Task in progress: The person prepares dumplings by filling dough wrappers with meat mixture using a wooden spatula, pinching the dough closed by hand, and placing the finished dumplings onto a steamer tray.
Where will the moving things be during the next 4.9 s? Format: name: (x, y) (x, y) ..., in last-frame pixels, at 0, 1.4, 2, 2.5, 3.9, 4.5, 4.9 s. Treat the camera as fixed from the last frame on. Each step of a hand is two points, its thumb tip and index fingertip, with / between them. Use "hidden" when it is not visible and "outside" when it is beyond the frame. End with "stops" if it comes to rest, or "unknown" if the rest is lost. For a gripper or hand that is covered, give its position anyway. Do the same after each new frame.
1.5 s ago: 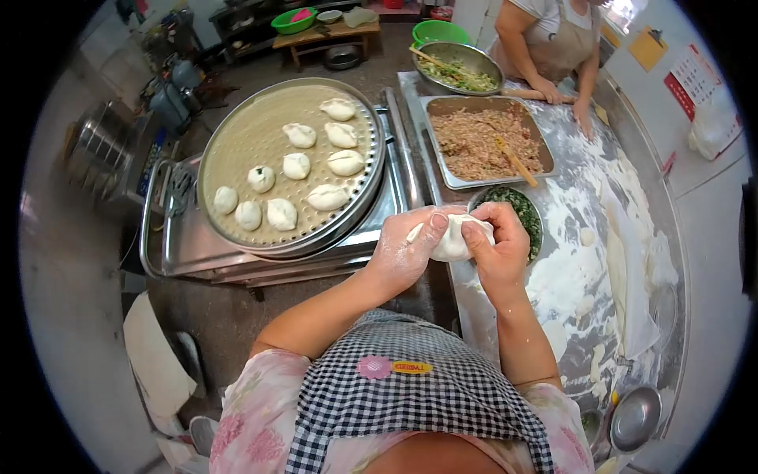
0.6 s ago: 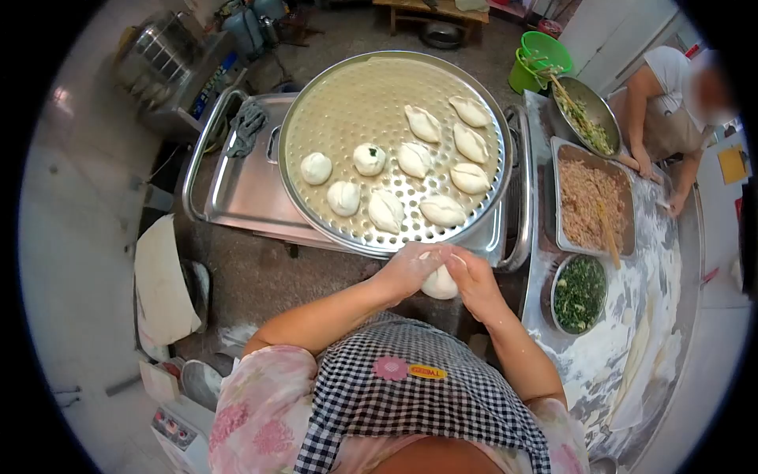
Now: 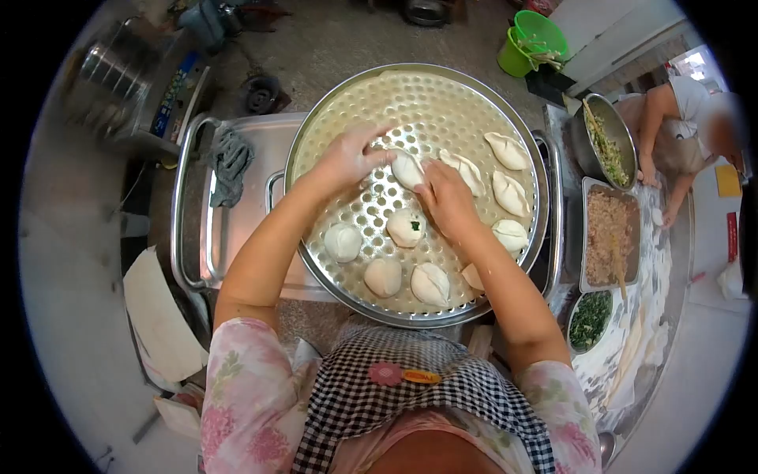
white dough dumpling wrapper: (578, 401) (578, 401) (571, 398) (575, 403) (610, 378) (582, 418) (551, 426)
left hand: (393, 153)/(389, 133) (455, 177)/(470, 151) (585, 393)/(589, 387) (589, 405)/(588, 396) (610, 387)/(618, 372) (598, 401)/(590, 409) (566, 430)/(559, 429)
right hand: (417, 187)/(423, 163) (557, 366)/(565, 360) (547, 429)/(549, 424) (576, 410)/(576, 399) (622, 387)/(622, 364) (586, 429)/(597, 422) (560, 431)/(562, 422)

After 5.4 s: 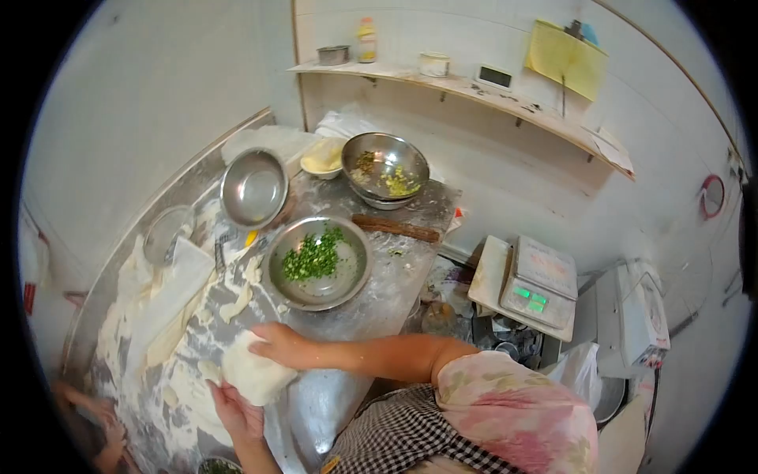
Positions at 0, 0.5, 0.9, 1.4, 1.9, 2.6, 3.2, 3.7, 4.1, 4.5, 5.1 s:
white dough dumpling wrapper: (257, 369) (245, 419) outside hidden hidden hidden hidden hidden hidden hidden hidden
left hand: (219, 375)/(235, 355) (247, 396)/(233, 391) outside unknown
right hand: (251, 351)/(250, 342) (229, 391)/(224, 378) (197, 470)/(185, 466) outside outside outside outside outside outside outside unknown

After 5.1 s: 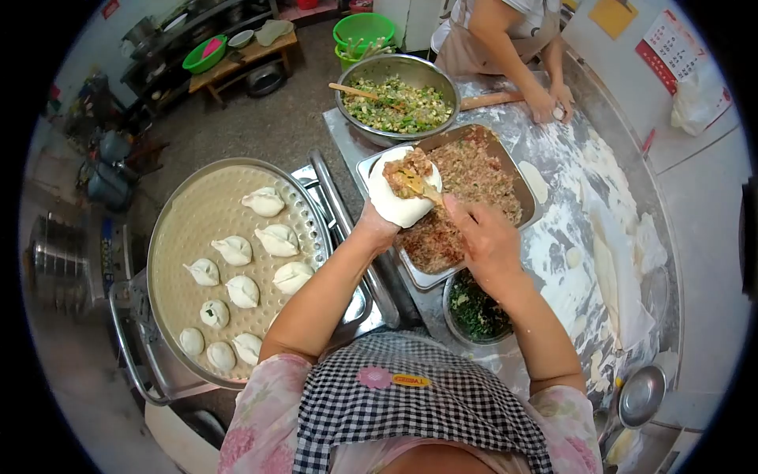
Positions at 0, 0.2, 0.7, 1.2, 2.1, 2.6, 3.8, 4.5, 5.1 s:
white dough dumpling wrapper: (403, 187) (401, 188) (403, 195) (437, 223) (465, 232) (440, 239) (371, 268) (395, 348) (381, 428)
flat wooden spatula: (424, 190) (427, 199) (418, 198) (474, 221) stops
left hand: (438, 198)/(423, 153) (428, 197)/(415, 157) (430, 215)/(421, 167) (450, 250)/(450, 189) (469, 262)/(461, 191) (447, 256)/(444, 205) (367, 278)/(357, 236) (389, 365)/(381, 317) (375, 425)/(372, 399)
right hand: (467, 227)/(452, 198) (486, 231)/(468, 201) (470, 231)/(449, 205) (424, 250)/(440, 197) (463, 269)/(485, 211) (457, 247)/(461, 220) (393, 254)/(389, 239) (419, 337)/(415, 322) (394, 428)/(393, 424)

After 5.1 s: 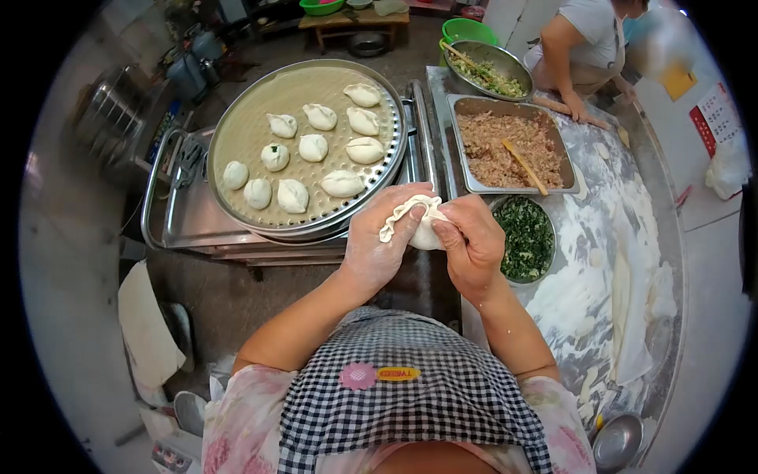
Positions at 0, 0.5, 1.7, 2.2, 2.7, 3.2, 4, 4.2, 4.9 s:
white dough dumpling wrapper: (420, 223) (420, 257) (350, 295) (248, 180) (236, 148) stops
left hand: (420, 207)/(425, 190) (425, 262)/(427, 234) (335, 269)/(351, 278) (223, 153)/(233, 158) (220, 142)/(225, 130) (220, 133)/(225, 128) (226, 135)/(229, 129) (234, 139)/(236, 136) (488, 341)/(503, 343)
right hand: (434, 224)/(438, 212) (430, 259)/(440, 243) (338, 273)/(331, 268) (237, 157)/(236, 153) (228, 144)/(236, 134) (232, 131)/(238, 125) (366, 216)/(380, 205) (388, 242)/(403, 230) (511, 414)/(523, 410)

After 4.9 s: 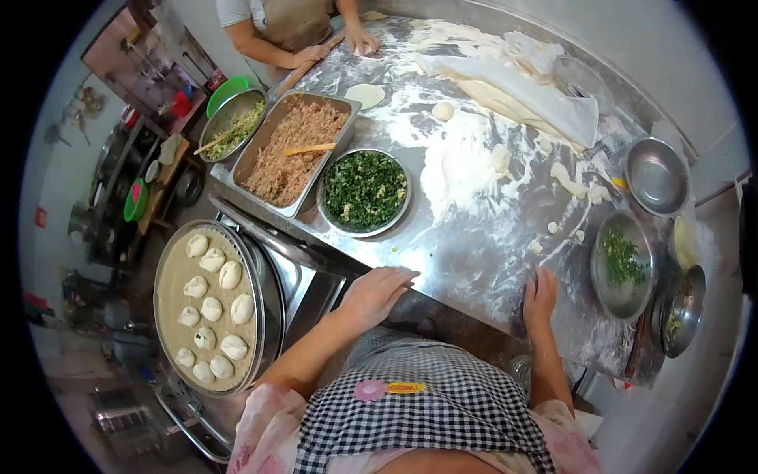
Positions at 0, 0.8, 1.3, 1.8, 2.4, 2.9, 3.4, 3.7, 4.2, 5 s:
white dough dumpling wrapper: (365, 96) (365, 98) (406, 87) (390, 269) (227, 284) (194, 229) (196, 210) (206, 205) (186, 170) (189, 201)
flat wooden spatula: (309, 149) (309, 149) (309, 149) (309, 149) (302, 151) (301, 169) (293, 191) (284, 189) (252, 171) (273, 188)
left hand: (404, 289)/(414, 276) (359, 98)/(346, 89) (417, 97)/(408, 84) (400, 243)/(413, 224) (267, 249)/(263, 247) (228, 222)/(223, 220) (218, 213)/(222, 212) (232, 197)/(235, 202) (226, 163)/(218, 159) (234, 202)/(227, 201)
right hand: (532, 284)/(538, 269) (527, 277)/(537, 268) (523, 227)/(528, 218) (450, 231)/(441, 229) (311, 170)/(308, 159) (300, 169)/(299, 167) (280, 187)/(284, 190) (274, 186)/(276, 192) (265, 170)/(244, 162) (274, 187)/(265, 183)

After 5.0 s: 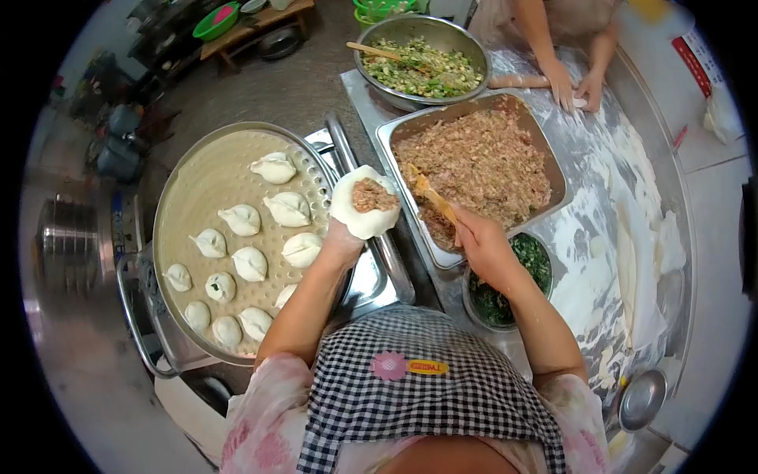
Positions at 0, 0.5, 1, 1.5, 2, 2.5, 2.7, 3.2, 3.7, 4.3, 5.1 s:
white dough dumpling wrapper: (366, 203) (379, 197) (371, 183) (375, 201) (385, 245) (385, 221) (406, 225) (466, 298) (453, 381) (435, 412) (353, 387)
flat wooden spatula: (432, 196) (410, 196) (426, 188) (439, 185) (457, 208) (424, 238) (493, 184) (513, 188) stops
left hand: (401, 209)/(389, 196) (420, 214)/(417, 189) (407, 195)/(391, 152) (403, 209)/(390, 167) (428, 262)/(409, 206) (418, 230)/(398, 187) (438, 234)/(430, 199) (483, 329)/(476, 265) (456, 389)/(456, 348) (439, 417)/(439, 393) (338, 373)/(349, 369)
right hand: (458, 229)/(448, 208) (482, 231)/(451, 206) (484, 233)/(463, 201) (485, 239)/(463, 226) (506, 271)/(495, 247) (471, 290)/(459, 265) (504, 244)/(504, 217) (482, 321)/(485, 278) (479, 380)/(484, 367) (447, 409)/(446, 396) (343, 371)/(339, 365)

